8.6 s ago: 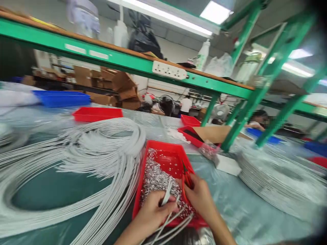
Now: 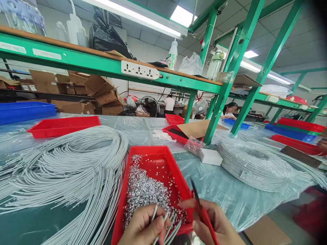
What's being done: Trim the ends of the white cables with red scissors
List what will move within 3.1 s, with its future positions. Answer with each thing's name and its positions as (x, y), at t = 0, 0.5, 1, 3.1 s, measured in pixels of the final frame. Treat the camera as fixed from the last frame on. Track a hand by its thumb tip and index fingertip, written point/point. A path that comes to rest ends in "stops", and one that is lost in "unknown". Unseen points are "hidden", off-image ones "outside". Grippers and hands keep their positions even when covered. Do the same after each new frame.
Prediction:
red-handled scissors: hidden (182, 206) (175, 200) (203, 220)
small bunch of white cables: (161, 223) (157, 219) (152, 213) (159, 234)
left hand: (169, 216)/(168, 229) (165, 216)/(166, 225) (161, 212)/(157, 223) (155, 225)/outside

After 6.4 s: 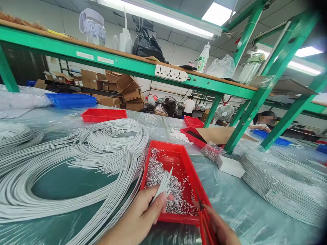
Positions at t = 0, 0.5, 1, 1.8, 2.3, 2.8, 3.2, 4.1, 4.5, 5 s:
red-handled scissors: hidden (189, 221) (190, 223) (195, 202) (195, 204) (191, 193) (187, 209) (188, 213) (187, 212) (194, 208)
small bunch of white cables: (161, 191) (164, 192) (163, 193) (165, 198) (162, 194) (168, 196) (163, 187) (163, 188) (163, 188) (168, 194)
left hand: (166, 193)/(172, 203) (175, 199)/(172, 201) (174, 198)/(170, 214) (173, 203)/(176, 209) (172, 200)/(173, 205) (177, 201)/(179, 209) (174, 189)/(170, 196) (174, 194)/(169, 198) (174, 194)/(168, 202) (179, 202)/(173, 217)

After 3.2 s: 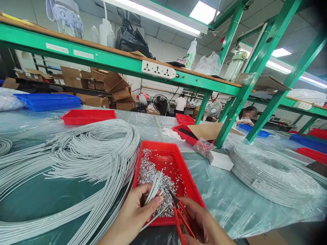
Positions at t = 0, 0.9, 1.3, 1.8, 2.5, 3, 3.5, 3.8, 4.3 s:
red-handled scissors: (179, 213) (180, 218) (180, 216) (185, 212) (185, 206) (185, 207) (187, 207) (187, 210) (186, 212)
small bunch of white cables: (153, 192) (154, 193) (153, 194) (158, 201) (155, 199) (153, 199) (153, 198) (151, 199) (155, 201)
left hand: (165, 194)/(161, 201) (165, 199)/(160, 204) (164, 199)/(159, 208) (169, 209)/(164, 225) (168, 206)/(164, 214) (164, 204)/(163, 211) (164, 203)/(162, 212) (162, 204)/(162, 211) (167, 205)/(164, 223)
right hand: (181, 231)/(175, 196) (181, 237)/(170, 206) (184, 235)/(173, 204) (174, 214)/(173, 208) (165, 202)/(170, 205) (162, 203)/(169, 209) (164, 204)/(168, 203) (164, 204)/(169, 201) (161, 209)/(165, 213)

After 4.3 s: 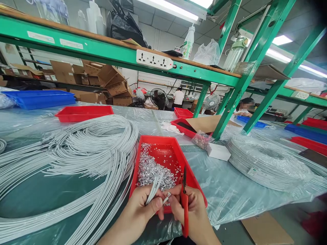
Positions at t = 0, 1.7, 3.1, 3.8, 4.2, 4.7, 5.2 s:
red-handled scissors: (185, 201) hidden (193, 188) (188, 172) (180, 205) (180, 206) (187, 208)
small bunch of white cables: (154, 192) (162, 196) (164, 190) (159, 193) (156, 191) (155, 193) (154, 193)
left hand: (167, 195)/(164, 212) (176, 190)/(173, 203) (175, 185)/(170, 196) (169, 192)/(167, 189) (163, 189)/(162, 190) (164, 191)/(158, 199) (162, 189)/(159, 196)

